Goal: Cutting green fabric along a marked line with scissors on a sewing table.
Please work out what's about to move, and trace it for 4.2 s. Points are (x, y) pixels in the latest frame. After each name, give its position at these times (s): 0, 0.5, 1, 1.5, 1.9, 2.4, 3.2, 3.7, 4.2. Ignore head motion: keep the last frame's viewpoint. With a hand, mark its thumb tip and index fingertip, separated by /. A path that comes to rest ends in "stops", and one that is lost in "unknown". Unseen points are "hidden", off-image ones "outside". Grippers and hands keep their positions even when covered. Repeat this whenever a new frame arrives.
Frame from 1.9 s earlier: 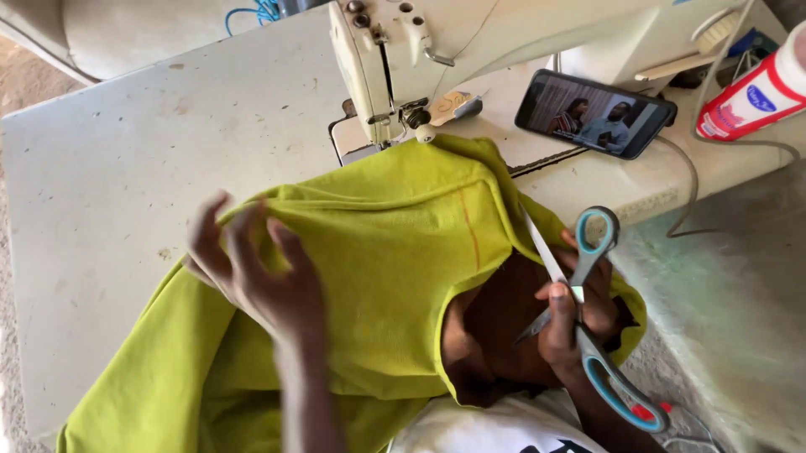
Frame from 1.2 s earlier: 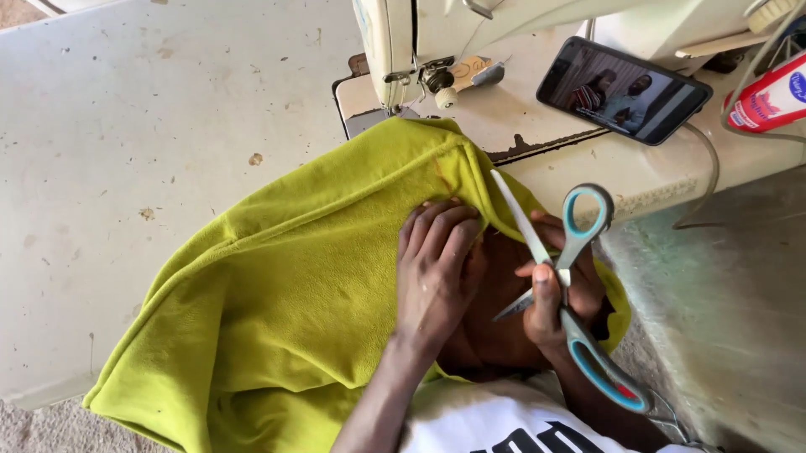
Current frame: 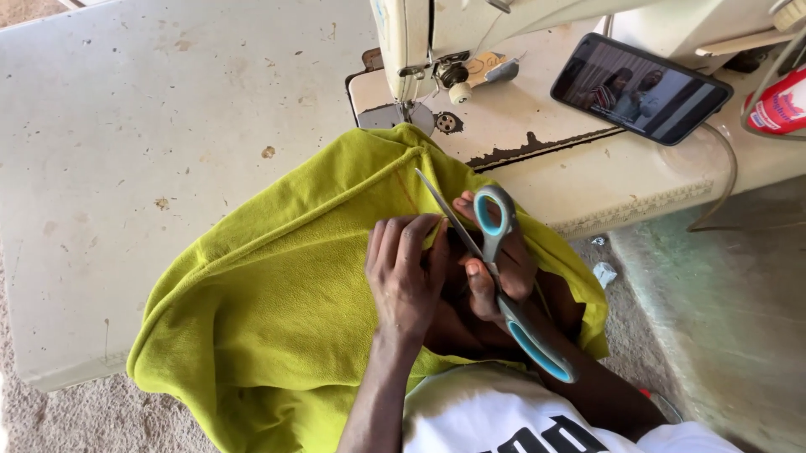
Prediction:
lime green garment with brown lining: (335, 296) (334, 298) (331, 299) (340, 287) (334, 287) (329, 290) (332, 291) (324, 296) (318, 301)
grey and teal scissors: (491, 269) (480, 273) (503, 253) (481, 271) (479, 260) (478, 255) (472, 262) (464, 259) (485, 253)
left hand: (446, 224)/(440, 218) (418, 217)/(412, 212) (443, 228)/(424, 207) (446, 222)/(444, 214) (436, 214)/(433, 209) (431, 216)/(426, 209) (425, 212)/(420, 207) (403, 210)/(403, 208) (428, 218)/(424, 214)
right hand: (470, 260)/(450, 229) (462, 265)/(444, 226) (485, 245)/(470, 262) (466, 257)/(447, 235) (463, 244)/(444, 241) (458, 243)/(449, 257) (453, 247)/(445, 218) (450, 251)/(441, 237) (464, 243)/(456, 257)

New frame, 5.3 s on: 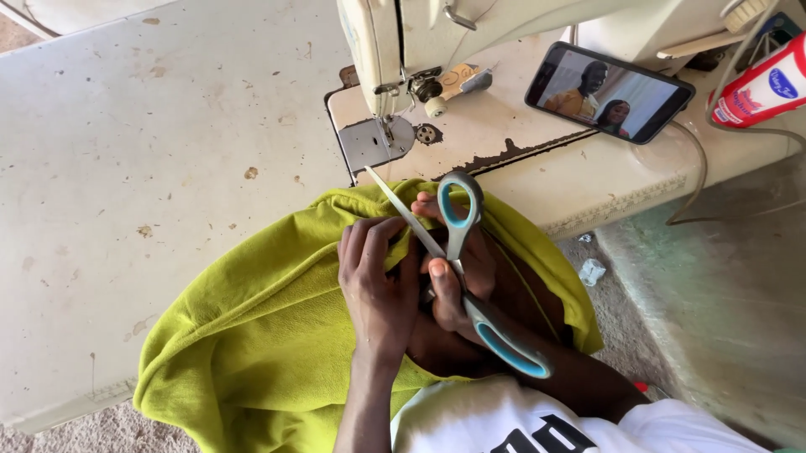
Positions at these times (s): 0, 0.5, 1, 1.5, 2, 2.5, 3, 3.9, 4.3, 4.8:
lime green garment with brown lining: (320, 325) (316, 326) (318, 325) (316, 327) (315, 329) (318, 330) (314, 325) (307, 323) (305, 327) (305, 335)
left hand: (416, 233)/(407, 227) (409, 227)/(406, 222) (404, 224)/(406, 221) (382, 231)/(387, 230) (398, 236)/(393, 230) (418, 244)/(411, 238) (404, 229)/(399, 225) (384, 227)/(386, 223) (387, 229)/(391, 224) (390, 229)/(387, 227)
right hand: (433, 259)/(426, 273) (434, 245)/(421, 221) (432, 252)/(416, 222) (427, 271)/(413, 230) (440, 250)/(423, 217) (442, 252)/(425, 222) (435, 259)/(418, 226) (433, 253)/(430, 199) (444, 256)/(434, 207) (420, 257)/(405, 216)

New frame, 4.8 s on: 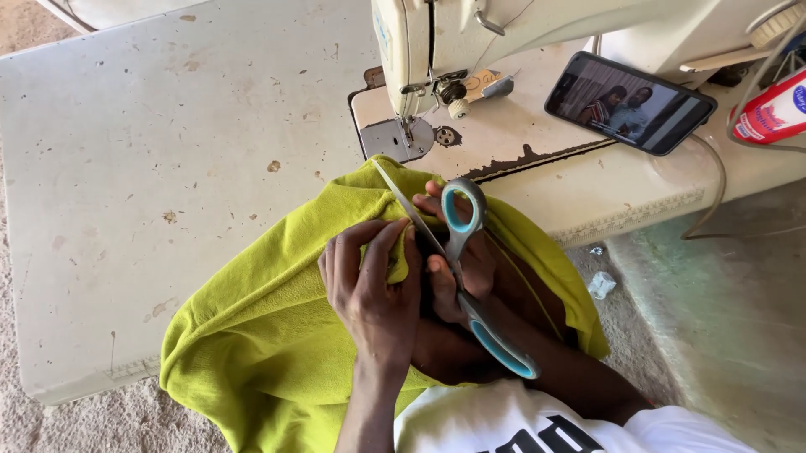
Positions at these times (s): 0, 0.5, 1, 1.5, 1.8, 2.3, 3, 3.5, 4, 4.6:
grey and teal scissors: (452, 264) (448, 274) (472, 257) (453, 274) (450, 282) (456, 271) (463, 274) (460, 273) (572, 313) (436, 231)
left hand: (408, 227)/(405, 225) (384, 231)/(381, 229) (414, 234)/(403, 231) (399, 234)/(399, 229) (389, 235)/(388, 230) (413, 249)/(410, 248) (392, 235)/(392, 233) (393, 237)/(396, 235) (387, 222)/(384, 216) (380, 222)/(379, 217)
right hand: (435, 255)/(422, 216) (433, 274)/(423, 229) (451, 254)/(438, 211) (440, 266)/(426, 230) (435, 271)/(417, 231) (437, 268)/(448, 209) (452, 277)/(436, 257) (448, 274)/(428, 255) (534, 302)/(527, 289) (437, 254)/(467, 265)

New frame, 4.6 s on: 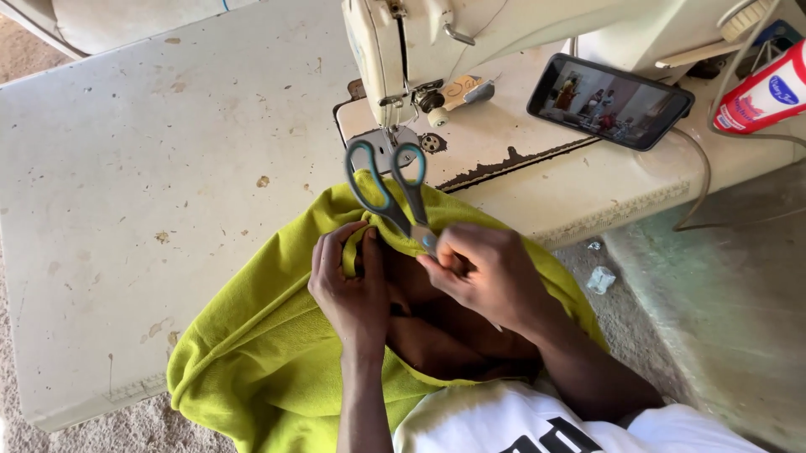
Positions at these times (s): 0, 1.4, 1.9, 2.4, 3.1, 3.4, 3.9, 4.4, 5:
lime green garment with brown lining: (317, 330) (319, 321) (321, 310) (321, 307) (321, 315) (320, 320) (318, 323) (321, 318) (319, 313)
black smartphone: (609, 102) (609, 102) (609, 102) (609, 102) (609, 102) (608, 99) (601, 176) (496, 235) (509, 247)
right hand: (424, 260)/(455, 270) (622, 128)/(631, 115) (660, 146)/(644, 135) (673, 149)/(658, 129) (612, 151)/(680, 73) (617, 143)/(649, 67) (553, 247)/(575, 189) (557, 225)/(478, 200) (582, 191)/(485, 225)

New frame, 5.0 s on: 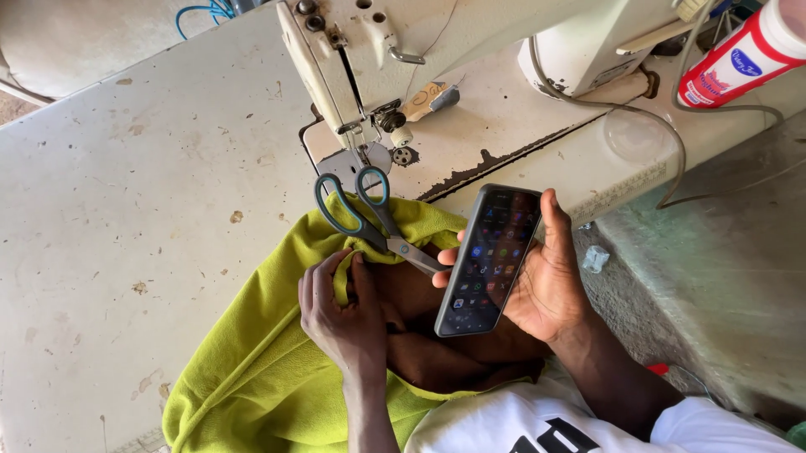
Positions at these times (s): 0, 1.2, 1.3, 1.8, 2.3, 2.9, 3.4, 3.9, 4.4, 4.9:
lime green garment with brown lining: (305, 352) (304, 368) (303, 370) (303, 369) (305, 369) stops
black smartphone: (489, 260) (515, 235) (522, 231) (536, 230) (535, 232) (533, 228) stops
right hand: (555, 195)/(462, 240) (546, 212)/(504, 204) (560, 200)/(519, 199) (602, 183)/(527, 195) (551, 201)/(523, 206) (558, 202)/(518, 200) (548, 213)/(506, 199) (540, 235)/(500, 200) (535, 246)/(504, 200) (547, 210)/(507, 196)

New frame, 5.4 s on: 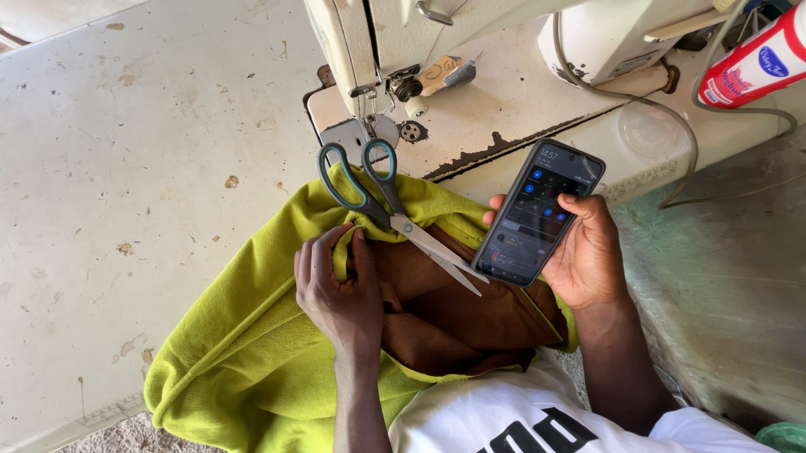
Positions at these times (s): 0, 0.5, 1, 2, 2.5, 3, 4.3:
right hand: (562, 195)/(520, 178) (561, 196)/(520, 179) (554, 209)/(517, 179) (578, 195)/(534, 176) (578, 193)/(533, 176) (563, 200)/(521, 177) (538, 231)/(511, 184)

